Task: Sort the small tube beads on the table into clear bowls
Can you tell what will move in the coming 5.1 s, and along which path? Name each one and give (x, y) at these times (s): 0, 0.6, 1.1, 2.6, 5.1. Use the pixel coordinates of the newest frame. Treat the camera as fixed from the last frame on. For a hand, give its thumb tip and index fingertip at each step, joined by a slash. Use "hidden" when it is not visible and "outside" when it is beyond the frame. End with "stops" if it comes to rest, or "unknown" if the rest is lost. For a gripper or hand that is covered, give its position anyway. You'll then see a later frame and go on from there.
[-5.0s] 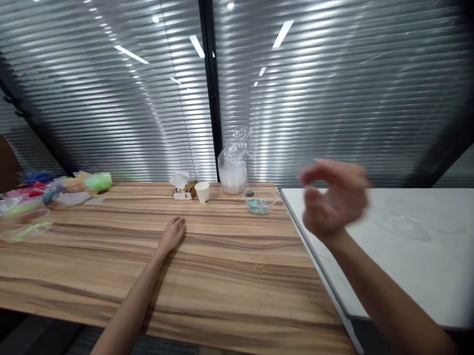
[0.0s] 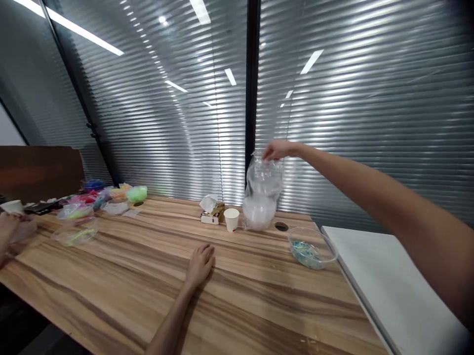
clear plastic bowl: (264, 176) (269, 124) (231, 259) (211, 233) (211, 233)
clear plastic bowl: (264, 174) (271, 122) (237, 257) hidden hidden
left hand: (212, 256)/(215, 249) (215, 250)/(215, 240) (226, 265)/(227, 237) (267, 262)/(265, 249) (122, 256)/(119, 243)
right hand: (260, 158)/(260, 157) (291, 107)/(285, 105) (237, 249)/(221, 252) unknown

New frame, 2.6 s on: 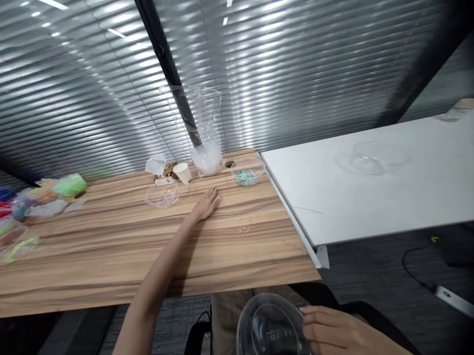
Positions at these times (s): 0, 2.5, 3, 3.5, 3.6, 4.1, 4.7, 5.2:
clear plastic bowl: (247, 175) (247, 175) (247, 175) (231, 191) (230, 197) (227, 190) (232, 197) (233, 200)
pile of small tube beads: (246, 177) (246, 177) (246, 177) (229, 193) (227, 202) (229, 202) (231, 201) (228, 219)
left hand: (217, 198)/(217, 190) (78, 249)/(67, 241) (101, 248)/(100, 250) (129, 238)/(126, 231) (160, 231)/(155, 219) (218, 196)/(213, 189) (220, 201)/(217, 190) (211, 204)/(213, 194)

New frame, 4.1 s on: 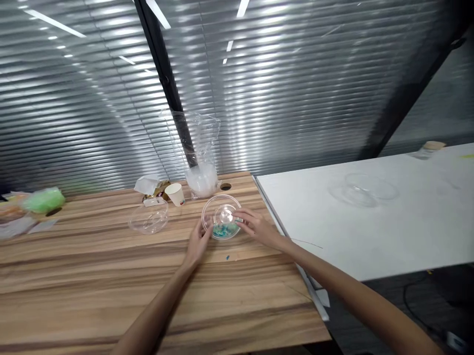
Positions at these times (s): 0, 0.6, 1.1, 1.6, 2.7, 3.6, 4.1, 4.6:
clear plastic bowl: (222, 217) (227, 224) (228, 230) (160, 204) (142, 207) (144, 209) (157, 205) (204, 218)
pile of small tube beads: (224, 231) (227, 229) (224, 252) (225, 259) stops
left hand: (213, 224)/(208, 215) (214, 229)/(211, 215) (205, 233)/(208, 222) (159, 217)/(147, 211) (144, 222)/(136, 217) (145, 221)/(138, 219) (152, 218)/(148, 212) (186, 225)/(188, 216)
right hand: (238, 222)/(230, 216) (254, 198)/(255, 190) unknown

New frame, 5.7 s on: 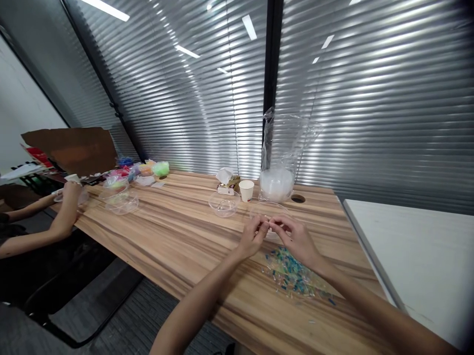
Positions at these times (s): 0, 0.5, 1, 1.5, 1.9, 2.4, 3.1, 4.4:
clear plastic bowl: (268, 216) (268, 216) (268, 216) (268, 216) (268, 216) (273, 216) (318, 209) (322, 212)
pile of small tube beads: (290, 272) (290, 272) (290, 272) (290, 272) (290, 272) (290, 272) (301, 272) (290, 267)
left hand: (269, 223)/(269, 231) (262, 215)/(263, 218) (261, 215)/(261, 215) (244, 212)/(247, 212) (254, 209)/(252, 207) (255, 211)/(250, 205) (303, 277)/(314, 259) (314, 305)/(328, 279)
right hand: (271, 222)/(268, 228) (291, 234)/(283, 227) (314, 229)/(306, 225) (315, 232)/(305, 228) (316, 229)/(306, 224) (313, 231)/(306, 217) (326, 224)/(323, 221) (330, 226)/(322, 219)

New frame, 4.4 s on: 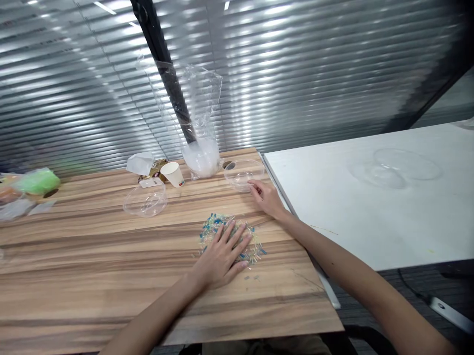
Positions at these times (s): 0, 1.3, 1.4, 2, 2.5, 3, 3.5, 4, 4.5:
pile of small tube beads: (228, 240) (231, 242) (231, 242) (231, 245) stops
left hand: (248, 265)/(254, 237) (240, 258)/(244, 231) unknown

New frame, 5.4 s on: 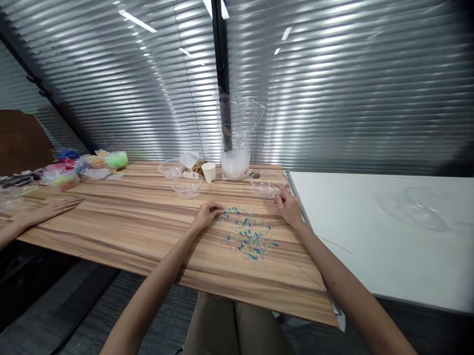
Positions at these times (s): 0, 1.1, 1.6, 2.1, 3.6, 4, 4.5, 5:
right hand: (278, 194)/(276, 184) (268, 198)/(263, 190) (268, 198)/(262, 189) (269, 197)/(263, 189) (273, 198)/(268, 189) stops

